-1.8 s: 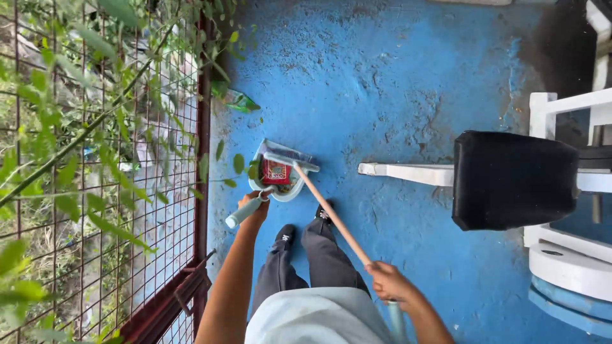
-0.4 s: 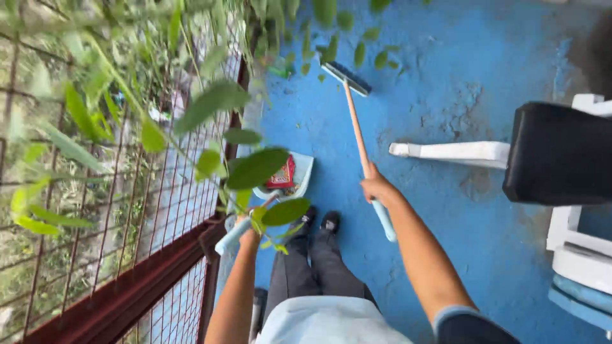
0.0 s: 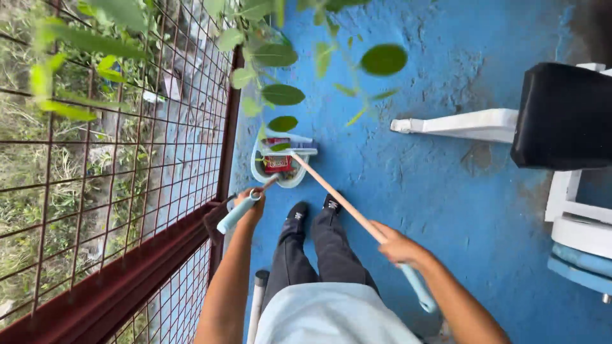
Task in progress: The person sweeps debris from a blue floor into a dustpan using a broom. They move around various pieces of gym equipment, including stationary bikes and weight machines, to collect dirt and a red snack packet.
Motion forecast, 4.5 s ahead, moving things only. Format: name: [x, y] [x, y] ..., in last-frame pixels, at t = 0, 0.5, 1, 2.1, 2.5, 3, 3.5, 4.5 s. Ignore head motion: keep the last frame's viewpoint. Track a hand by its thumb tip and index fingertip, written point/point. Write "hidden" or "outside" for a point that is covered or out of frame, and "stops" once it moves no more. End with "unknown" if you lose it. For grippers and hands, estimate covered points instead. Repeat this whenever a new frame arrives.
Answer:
broom with pinkish handle and light blue head: [339, 198] [361, 184] [353, 190] [365, 281] outside outside [376, 334] outside
light blue long-handled dustpan: [280, 168] [280, 176] [272, 179] [344, 220] [410, 283] [429, 338] [427, 329] [433, 334]
red snack packet: [277, 161] [283, 166] [270, 169] [352, 213] [420, 281] [439, 340] [431, 336] [436, 340]
light blue plastic handle grip: [418, 287] [367, 279] [391, 328] outside outside outside outside outside
left hand: [260, 192]/[262, 188] [254, 198]/[257, 194] [241, 214]/[242, 210] [292, 226]/[294, 224] [367, 264]/[367, 263] [413, 305]/[411, 301] [433, 303]/[432, 304] [436, 310]/[438, 314]
right hand: [379, 250]/[372, 221] [354, 232]/[354, 234] [375, 273]/[375, 256] outside outside outside/[327, 343] [347, 316]/[342, 320] [320, 327]/[313, 328]

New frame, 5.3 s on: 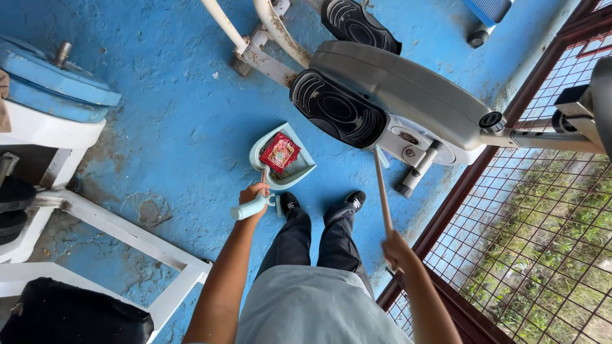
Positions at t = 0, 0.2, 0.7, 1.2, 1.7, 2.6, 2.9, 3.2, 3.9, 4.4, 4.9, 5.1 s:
broom with pinkish handle and light blue head: [383, 196] [348, 202] [347, 180] [349, 205] [316, 267] [290, 296] [312, 239] [313, 227] [218, 130] [229, 137] [220, 110] [225, 132]
light blue long-handled dustpan: [280, 161] [281, 161] [259, 173] [240, 258] [249, 283] [235, 292] [245, 267] [243, 263] [189, 208] [194, 165] [189, 166] [189, 163]
red snack packet: [279, 153] [281, 153] [257, 163] [234, 252] [246, 277] [231, 287] [240, 260] [238, 256] [182, 202] [187, 165] [183, 162] [181, 162]
light blue plastic handle grip: [278, 204] [278, 204] [278, 204] [278, 204] [240, 305] outside outside [228, 320] [146, 247] [137, 166] [131, 163] [129, 162]
left hand: [268, 191]/[270, 189] [268, 191]/[272, 191] [237, 230]/[236, 231] [236, 310]/[235, 309] [234, 338]/[235, 339] [229, 343]/[227, 334] [248, 330]/[254, 314] [259, 280]/[264, 285] [197, 244]/[213, 251] [209, 193]/[212, 197] [210, 197]/[212, 193] [210, 198]/[212, 193]
right hand: [384, 243]/[381, 238] [343, 254]/[351, 242] [378, 240]/[381, 226] [373, 245]/[377, 226] [351, 305]/[349, 283] [348, 335]/[339, 308] [353, 282]/[349, 259] [338, 259]/[336, 237] [264, 161]/[255, 138] [285, 127]/[266, 118] [269, 128]/[256, 109] [282, 131]/[266, 121]

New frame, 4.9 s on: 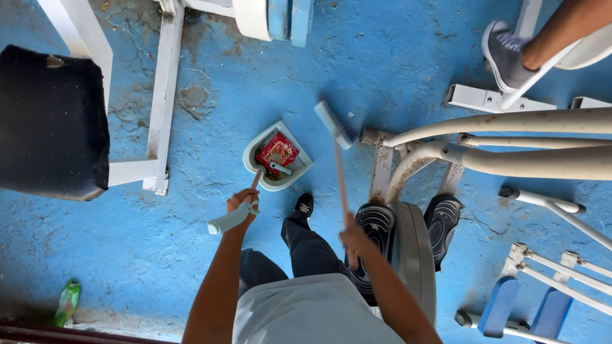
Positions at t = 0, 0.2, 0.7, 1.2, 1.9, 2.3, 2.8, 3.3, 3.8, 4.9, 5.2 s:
broom with pinkish handle and light blue head: [341, 177] [328, 199] [315, 150] [220, 72] [207, 75] [216, 119] [238, 125] [305, 186] [322, 194] outside outside
light blue long-handled dustpan: [275, 161] [278, 159] [250, 143] [181, 112] [153, 106] [149, 106] [169, 119] [241, 124] [300, 113] [284, 336] outside
red snack packet: [277, 154] [276, 152] [249, 134] [177, 103] [149, 97] [145, 97] [166, 110] [242, 114] [306, 103] [293, 339] outside
light blue plastic handle grip: [280, 168] [281, 166] [259, 154] [197, 124] [182, 123] [178, 121] [193, 132] [244, 142] [294, 129] [271, 319] outside
left hand: [255, 194]/[259, 193] [254, 194]/[259, 193] [204, 180]/[208, 180] [170, 168]/[170, 167] [159, 145]/[169, 146] [155, 144]/[165, 142] [162, 157]/[169, 159] [218, 134]/[218, 139] [276, 127]/[273, 125] [272, 319]/[271, 313] outside/[273, 337]
right hand: [346, 234]/[355, 208] [355, 261]/[352, 232] [337, 212]/[341, 190] [233, 117]/[240, 104] [233, 122]/[240, 109] [242, 174]/[243, 151] [263, 183]/[272, 161] [289, 227]/[297, 220] [298, 234]/[310, 227] outside outside

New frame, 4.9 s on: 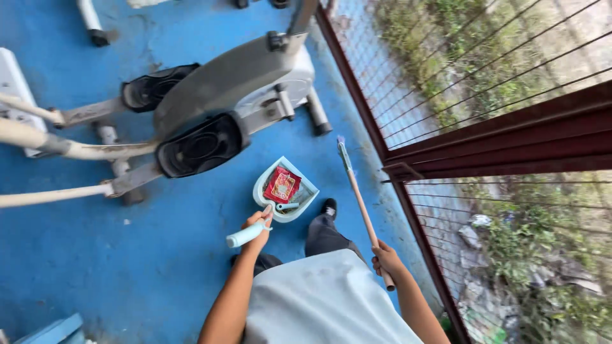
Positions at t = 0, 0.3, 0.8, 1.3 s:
broom with pinkish handle and light blue head: [363, 208] [379, 194] [353, 188] [272, 236]
light blue long-handled dustpan: [284, 194] [317, 168] [246, 200] [206, 212]
red snack packet: [282, 185] [316, 160] [243, 192] [202, 206]
light blue plastic handle grip: [288, 206] [322, 181] [255, 211] [213, 225]
left hand: [273, 215]/[269, 219] [292, 197]/[290, 202] [235, 231]/[234, 233] [193, 244]/[192, 243]
right hand: [375, 248]/[377, 241] [396, 228]/[396, 223] [378, 214]/[377, 215] [287, 277]/[293, 264]

